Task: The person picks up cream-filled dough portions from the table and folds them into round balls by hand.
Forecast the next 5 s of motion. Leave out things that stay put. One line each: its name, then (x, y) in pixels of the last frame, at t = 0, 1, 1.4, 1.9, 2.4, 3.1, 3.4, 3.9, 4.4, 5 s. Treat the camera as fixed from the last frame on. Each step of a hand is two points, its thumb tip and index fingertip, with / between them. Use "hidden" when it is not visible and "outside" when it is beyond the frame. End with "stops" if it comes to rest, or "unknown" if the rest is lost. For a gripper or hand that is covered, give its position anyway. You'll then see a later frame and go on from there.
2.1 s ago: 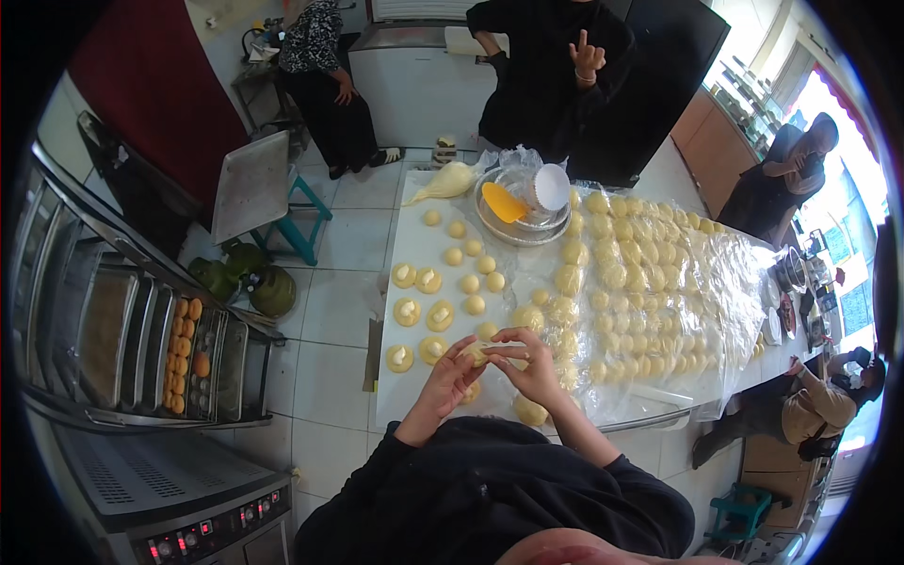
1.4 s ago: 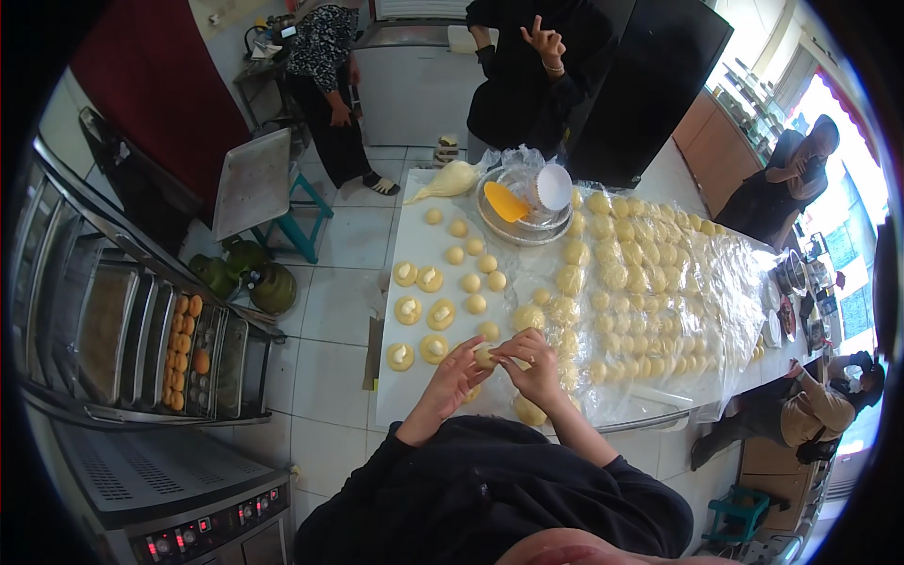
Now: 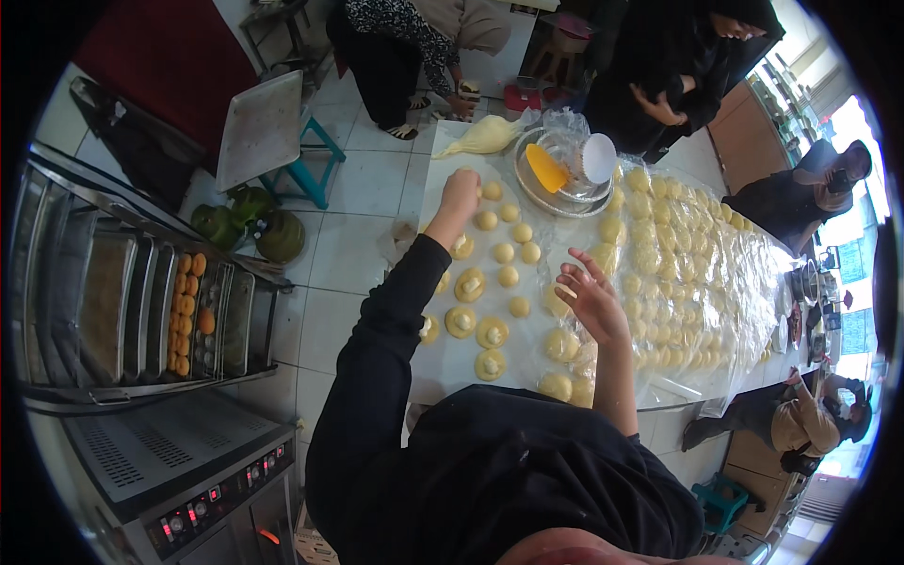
cream-filled dough portion: (497, 272) (475, 192) stops
cream-filled dough portion: (462, 246) (462, 241) (486, 283) (517, 305) (519, 318) (514, 318) (506, 318) (511, 330) stops
left hand: (481, 197)/(482, 182) (377, 265)/(375, 244) (485, 298)/(484, 263) (501, 327)/(498, 282) (504, 317)/(504, 301) (502, 329)/(500, 291) (501, 322)/(492, 301) (512, 324)/(513, 305) (510, 325)/(510, 309) (511, 320)/(515, 315)
right hand: (587, 272)/(574, 249) (466, 249)/(467, 232) (496, 288)/(489, 266) (512, 311)/(518, 282) (525, 322)/(528, 301) (521, 321)/(524, 306) (514, 328)/(516, 312) (526, 332)/(527, 321) (527, 330)/(532, 318) (533, 330)/(537, 321)

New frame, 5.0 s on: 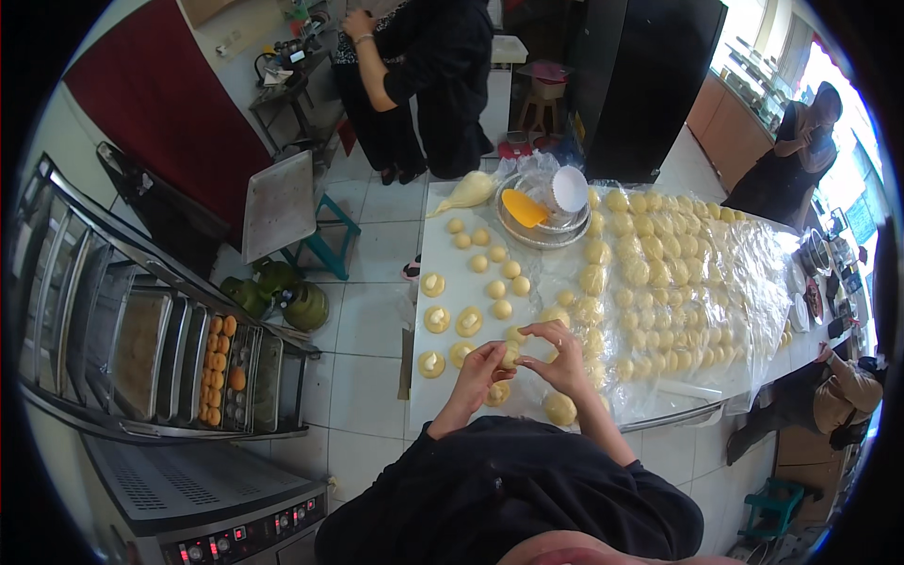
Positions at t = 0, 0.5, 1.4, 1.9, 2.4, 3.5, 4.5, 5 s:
cream-filled dough portion: (507, 355) (508, 344) (499, 332) (501, 327) (477, 293) (465, 284) stops
cream-filled dough portion: (469, 321) (469, 321) (469, 321) (469, 321) (469, 321) (461, 326) (491, 334) (505, 339)
left hand: (504, 346)/(510, 343) (499, 335)/(505, 325) (489, 329)/(494, 314) (491, 332)/(498, 317) (483, 298)/(480, 288) (448, 334)/(442, 309) (479, 334)/(480, 322) (492, 349)/(496, 325)
right hand: (524, 351)/(526, 341) (523, 344)/(523, 333) (520, 334)/(517, 318) (513, 331)/(516, 315) (523, 310)/(520, 300) (472, 333)/(465, 314) (496, 337)/(495, 317) (519, 343)/(513, 337)

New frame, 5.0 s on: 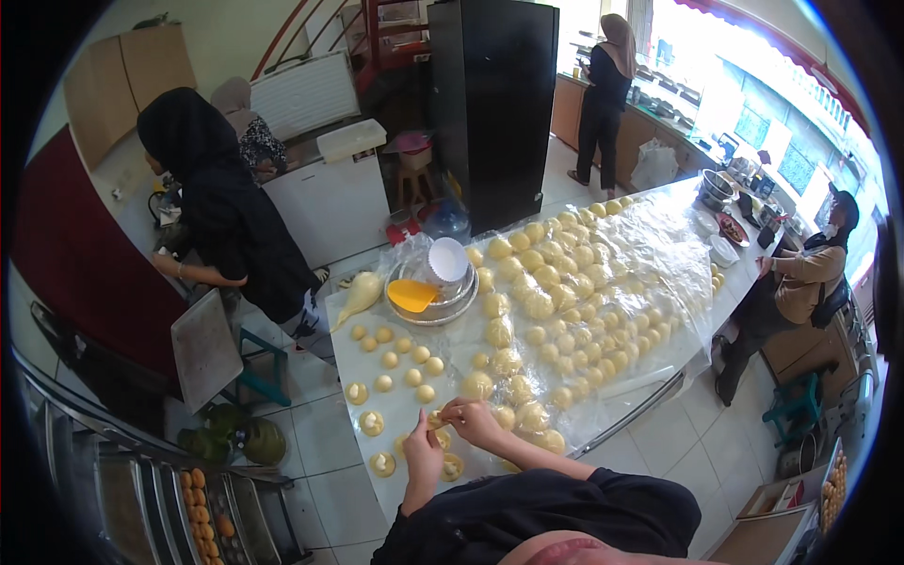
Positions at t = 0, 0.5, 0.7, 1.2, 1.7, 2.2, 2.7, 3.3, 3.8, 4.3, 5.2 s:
cream-filled dough portion: (436, 420) (427, 427) (421, 429) (424, 433) (425, 429) (421, 428) (433, 435) (441, 447) (438, 434) (436, 431) (440, 445)
left hand: (428, 433)/(423, 411) (426, 432)/(395, 408) (411, 425)/(393, 419) (413, 430)/(414, 422) (421, 431)/(413, 421) (422, 430)/(417, 419) (426, 433)/(429, 424) (435, 435)/(436, 429) (437, 435)/(434, 420) (434, 432)/(437, 420) (430, 436)/(445, 431)
right hand: (450, 419)/(442, 416) (441, 421)/(435, 415) (432, 429)/(427, 420) (436, 433)/(435, 422) (440, 431)/(439, 423) (438, 434)/(436, 424) (448, 438)/(440, 427) (444, 436)/(443, 429) (451, 432)/(447, 423) (450, 425)/(449, 418) (453, 435)/(447, 426)

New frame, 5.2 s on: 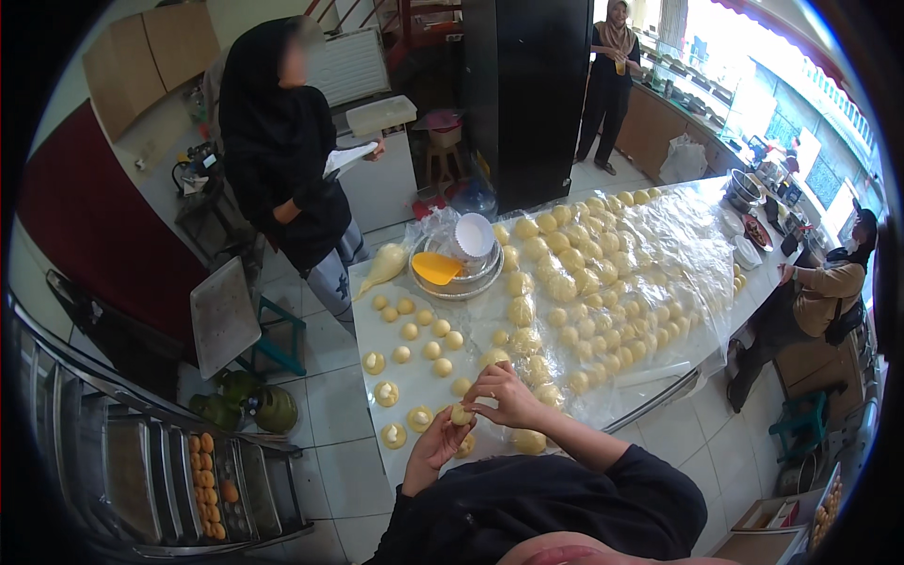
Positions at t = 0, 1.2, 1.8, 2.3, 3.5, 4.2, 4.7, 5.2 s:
cream-filled dough portion: (460, 414) (460, 394) (457, 386) (419, 365) (415, 371) (424, 378) stops
left hand: (450, 406)/(465, 403) (461, 398)/(453, 382) (457, 392)/(452, 378) (429, 373)/(418, 361) (419, 378)/(415, 361) (338, 271)/(336, 263) (292, 288)/(287, 287) (228, 316)/(225, 303)
right hand: (474, 405)/(469, 396) (476, 392)/(471, 384) (474, 397)/(472, 381) (480, 387)/(482, 376) (496, 384)/(497, 377) (327, 436)/(319, 385) (315, 432)/(311, 411) (368, 472)/(362, 452)

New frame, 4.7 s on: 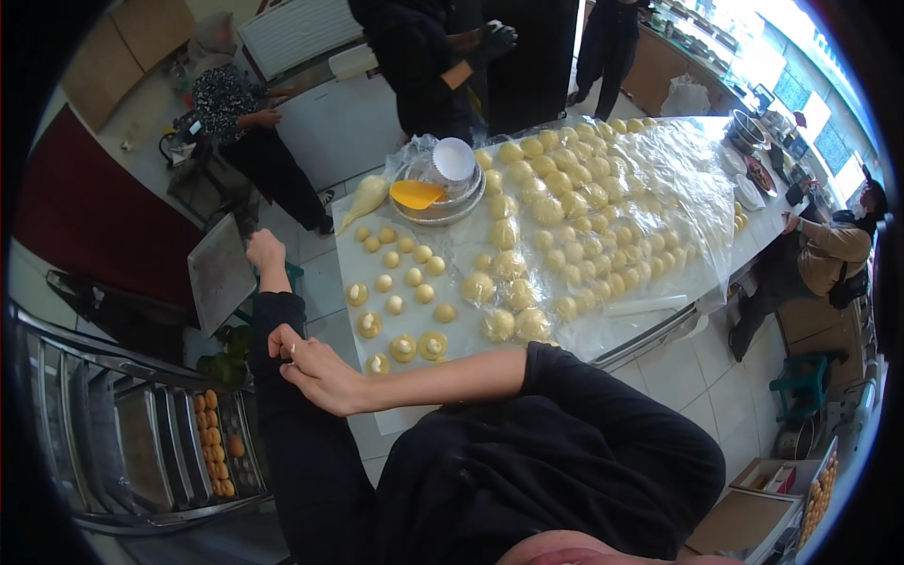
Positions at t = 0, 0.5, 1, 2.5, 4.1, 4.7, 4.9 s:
cream-filled dough portion: (356, 294) (356, 294) (356, 294) (431, 321) (430, 337) (437, 334) (443, 333)
left hand: (273, 233)/(269, 232) (214, 269)/(210, 258) (281, 381)/(281, 375) (428, 333)/(415, 312) (426, 334)/(418, 322) (436, 334)/(433, 323) (434, 333)/(435, 323)
right hand: (284, 365)/(279, 343) (340, 405)/(336, 385) (373, 299)/(351, 278) (443, 329)/(432, 307) (447, 334)/(443, 324) (452, 334)/(450, 324) (456, 329)/(454, 318)

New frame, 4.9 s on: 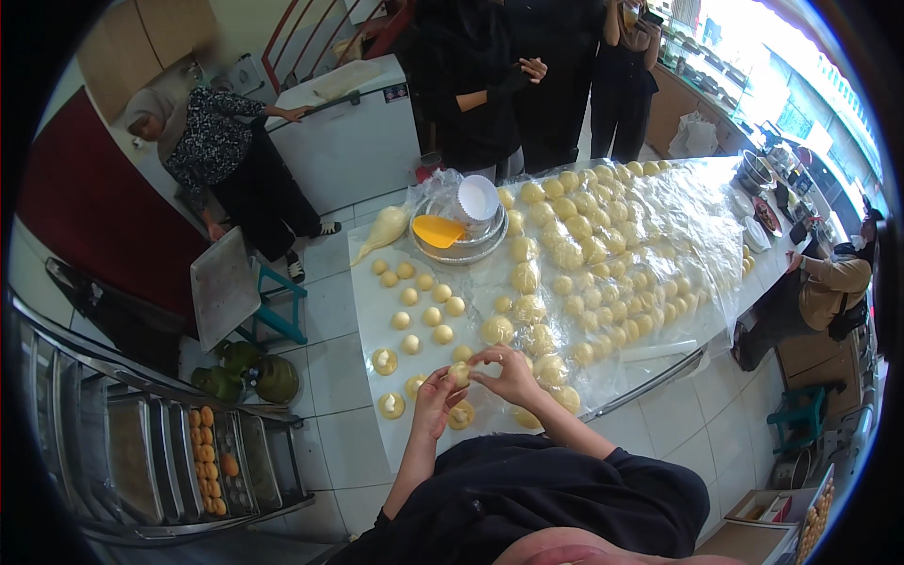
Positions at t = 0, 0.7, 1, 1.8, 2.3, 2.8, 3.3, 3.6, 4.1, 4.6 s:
left hand: (451, 374)/(452, 364) (459, 379)/(466, 374) (452, 371)/(456, 361) (463, 366)/(473, 359) (464, 377)/(461, 362) (474, 377)/(470, 355) (452, 369)/(455, 357) (456, 371)/(456, 358) (459, 369)/(467, 359) (462, 369)/(456, 355)

